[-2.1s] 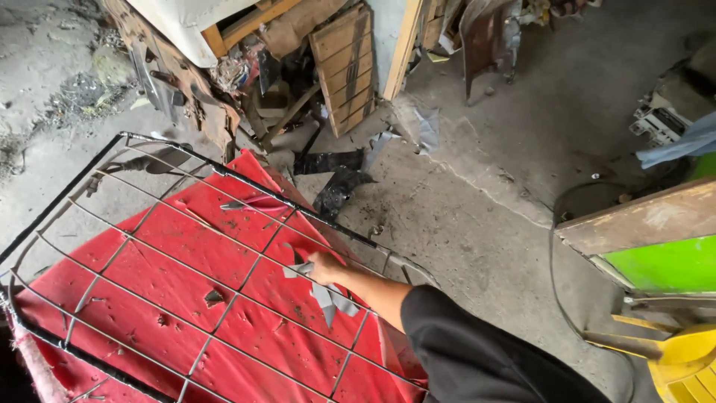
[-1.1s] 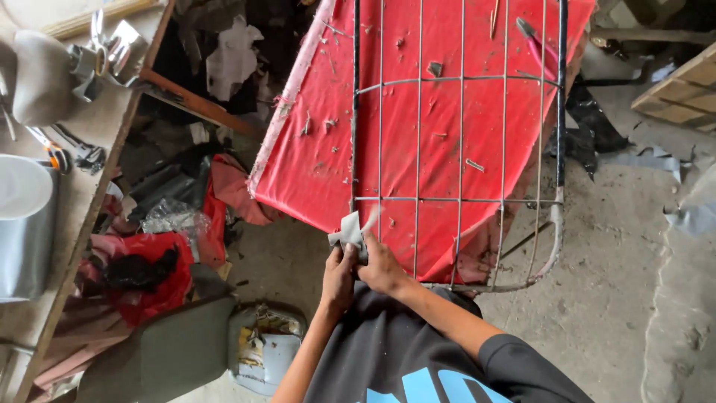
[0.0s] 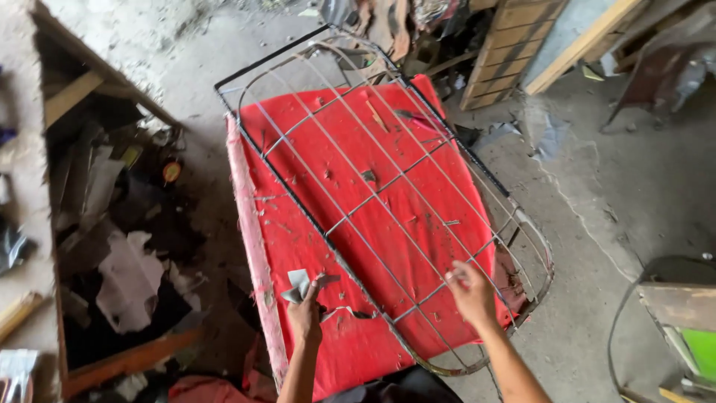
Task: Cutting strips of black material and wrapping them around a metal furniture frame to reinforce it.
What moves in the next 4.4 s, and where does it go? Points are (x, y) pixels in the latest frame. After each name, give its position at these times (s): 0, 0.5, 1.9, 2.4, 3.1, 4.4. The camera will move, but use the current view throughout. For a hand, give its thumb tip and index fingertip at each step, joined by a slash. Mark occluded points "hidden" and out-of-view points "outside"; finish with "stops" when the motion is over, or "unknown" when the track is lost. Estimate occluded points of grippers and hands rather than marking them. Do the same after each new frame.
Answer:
metal wire seat frame: (386, 190) (396, 184) (348, 238) (360, 231) (352, 259) (361, 244)
black and grey vinyl strip: (300, 289) (286, 234) hidden (320, 386) (338, 396) (350, 305)
left hand: (314, 283)/(314, 299) (292, 222)/(294, 214) unknown
right hand: (447, 276)/(452, 264) (459, 168)/(466, 166) (435, 227)/(446, 239) (438, 215)/(453, 224) (388, 214)/(403, 219) (493, 351)/(490, 345)

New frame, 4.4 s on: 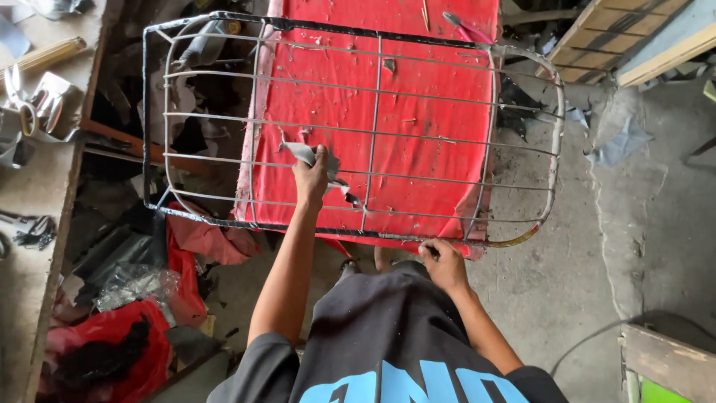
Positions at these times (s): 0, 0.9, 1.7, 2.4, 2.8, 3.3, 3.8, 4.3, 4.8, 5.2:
metal wire seat frame: (358, 132) (351, 152) (349, 112) (345, 116) (342, 117) (324, 117) (333, 126) stops
black and grey vinyl strip: (319, 166) (330, 184) stops
short black and grey vinyl strip: hidden (354, 261) (369, 205) (337, 214) (319, 219) (304, 204) (312, 212) (308, 224) (316, 228) (315, 227)
long black and grey vinyl strips: hidden hidden (14, 127) (14, 127) (41, 141) outside (66, 161) (60, 169) (52, 173) (56, 175)
scissors with pale handles: (17, 106) (17, 106) (17, 106) (17, 106) (17, 106) outside (31, 143) stops
left hand: (321, 146)/(319, 156) (347, 276)/(343, 259) (229, 244)/(217, 243) (47, 129)/outside (31, 156)/(23, 146) outside (29, 169)/(34, 152) (35, 180)/(27, 167) (30, 185)/(14, 169) (39, 187)/(32, 183)
right hand: (422, 251)/(422, 247) (352, 275)/(364, 278) (357, 209)/(372, 227) unknown

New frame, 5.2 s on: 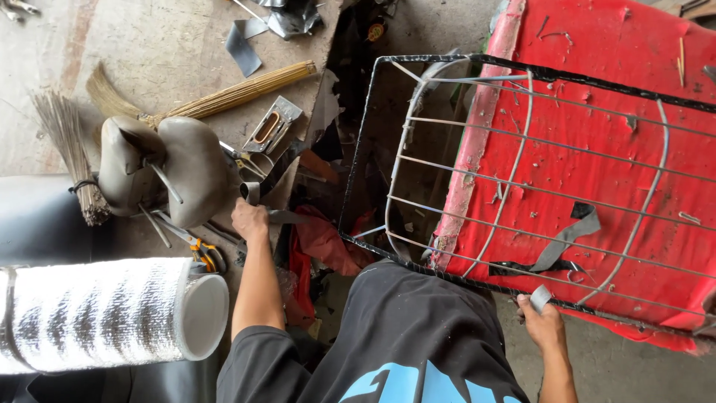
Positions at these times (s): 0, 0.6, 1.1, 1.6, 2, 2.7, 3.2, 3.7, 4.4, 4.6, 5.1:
metal wire seat frame: (582, 190) (588, 193) (569, 196) (595, 192) (611, 189) (609, 207) (561, 194) (572, 200) (623, 198) (621, 197) (625, 190)
short black and grey vinyl strip: (539, 298) (537, 311) (552, 306) (634, 324) (643, 321) (615, 332) (529, 306) (544, 307) (596, 322) (596, 321) (619, 328)
long black and grey vinyl strips: (257, 193) (262, 194) (268, 193) (581, 235) (603, 227) stops
left hand: (254, 208)/(246, 202) (256, 212)/(251, 208) (306, 213)/(304, 209) (551, 219)/(560, 214) (580, 233)/(601, 211) (621, 339)/(615, 342) (545, 305)/(539, 307) (538, 301)/(547, 301) (608, 328)/(605, 313) (597, 327)/(606, 317) (617, 333)/(622, 330)
right hand: (522, 296)/(520, 313) (522, 309)/(519, 321) (536, 305)/(530, 315) (622, 333)/(622, 329) (651, 338)/(639, 329) (620, 349)/(622, 340) (604, 323)/(610, 304) (610, 317)/(600, 302) (642, 317)/(626, 319) (643, 309)/(618, 313) (634, 313)/(610, 305)

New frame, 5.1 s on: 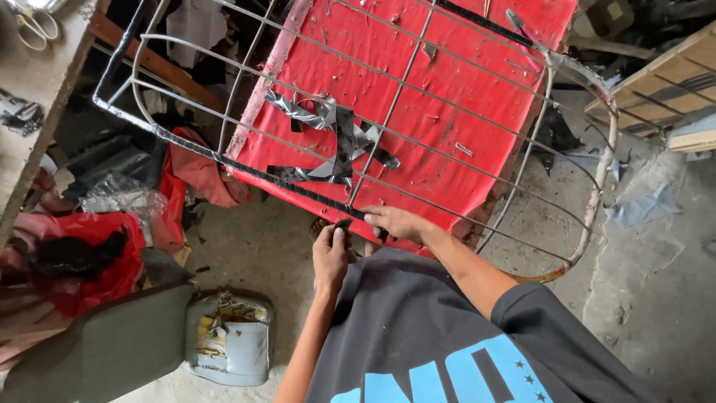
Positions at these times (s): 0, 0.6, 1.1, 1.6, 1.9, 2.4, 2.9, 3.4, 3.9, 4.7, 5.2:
metal wire seat frame: (375, 95) (375, 98) (364, 100) (370, 85) (367, 92) (378, 112) (376, 110) (372, 82) (376, 108) (377, 108) (406, 107)
short black and grey vinyl strip: (342, 225) (356, 220) (357, 228) (370, 200) (369, 200) (369, 193) (370, 227) (376, 188) (375, 202) (380, 204) (382, 206)
long black and grey vinyl strips: (328, 118) (328, 118) (328, 118) (328, 118) (328, 118) (328, 118) (328, 118) (328, 118) (328, 118) (347, 115) (341, 122)
left hand: (338, 229)/(346, 228) (349, 222)/(356, 233) (345, 237)/(347, 258) (377, 197)/(375, 194) (350, 211)/(340, 197) (374, 194)/(377, 208) (371, 249)/(369, 278) (380, 186)/(377, 192) (371, 198)/(363, 187) (368, 142)/(364, 139) (387, 212)/(368, 197)
right hand: (367, 217)/(362, 215) (362, 209)/(360, 210) (369, 210)/(365, 209) (368, 209)/(374, 204) (370, 210)/(372, 207) (377, 211)/(371, 205) (382, 206)/(377, 201) (381, 194)/(383, 212) (393, 216)/(384, 219) (387, 222)/(377, 209) (397, 219)/(376, 213)

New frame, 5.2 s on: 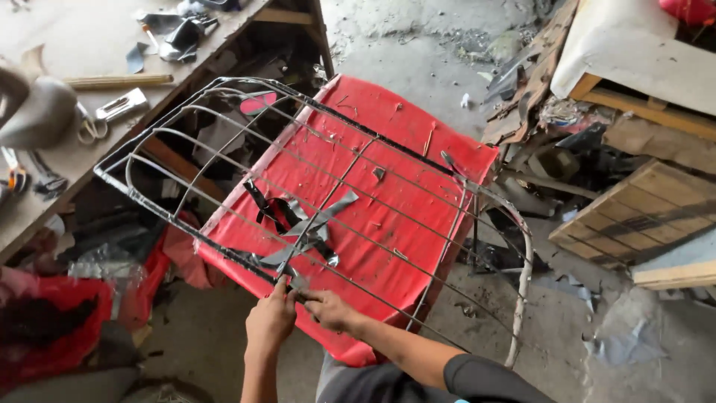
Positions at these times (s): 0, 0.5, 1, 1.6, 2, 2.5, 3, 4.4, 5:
metal wire seat frame: (330, 207) (316, 207) (324, 207) (320, 202) (326, 204) (316, 194) (320, 197) (321, 196) (316, 204)
short black and grey vinyl strip: (298, 287) (303, 300) (315, 305) (312, 283) (317, 301) (323, 311) (308, 287) (336, 279) (321, 309)
left hand: (294, 291)/(285, 277) (305, 293)/(291, 326) (317, 306)/(317, 325) (294, 287)/(291, 274) (306, 281)/(313, 311) (320, 300)/(321, 323) (296, 286)/(303, 285) (318, 280)/(315, 282) (310, 284)/(321, 313)
right hand: (310, 301)/(295, 294) (318, 309)/(314, 302) (316, 299)/(315, 303) (318, 296)/(311, 297) (318, 287)/(310, 293) (321, 280)/(326, 300) (319, 283)/(312, 294) (320, 290)/(320, 310) (331, 309)/(322, 297)

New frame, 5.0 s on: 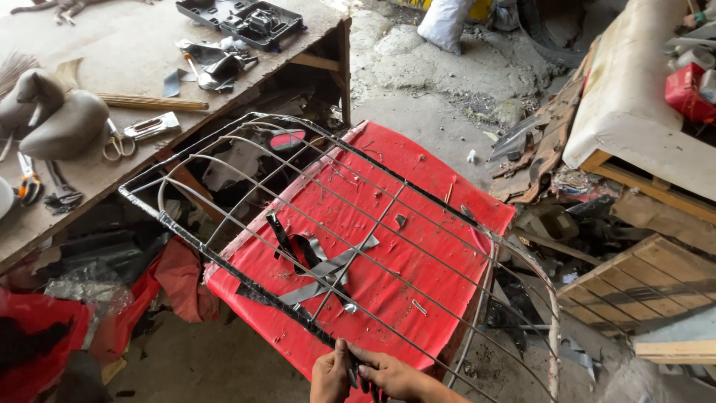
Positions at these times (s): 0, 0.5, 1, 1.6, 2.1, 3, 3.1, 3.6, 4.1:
short black and grey vinyl strip: (351, 367) (350, 364) (351, 377) (365, 353) (358, 369) (365, 381) (363, 374) (354, 370) (356, 372)
left hand: (344, 339)/(353, 373) (351, 363)/(355, 390) (348, 388)/(352, 393) (336, 345)/(337, 344) (355, 346)/(349, 372) (364, 379)/(367, 389) (366, 374)/(366, 379) (344, 343)/(346, 351) (353, 319)/(354, 314)
right hand: (361, 368)/(350, 353) (359, 368)/(348, 346) (363, 367)/(362, 360) (356, 358)/(359, 374) (363, 376)/(349, 352) (371, 362)/(369, 370) (369, 353)/(372, 379) (361, 358)/(364, 390) (362, 379)/(358, 384)

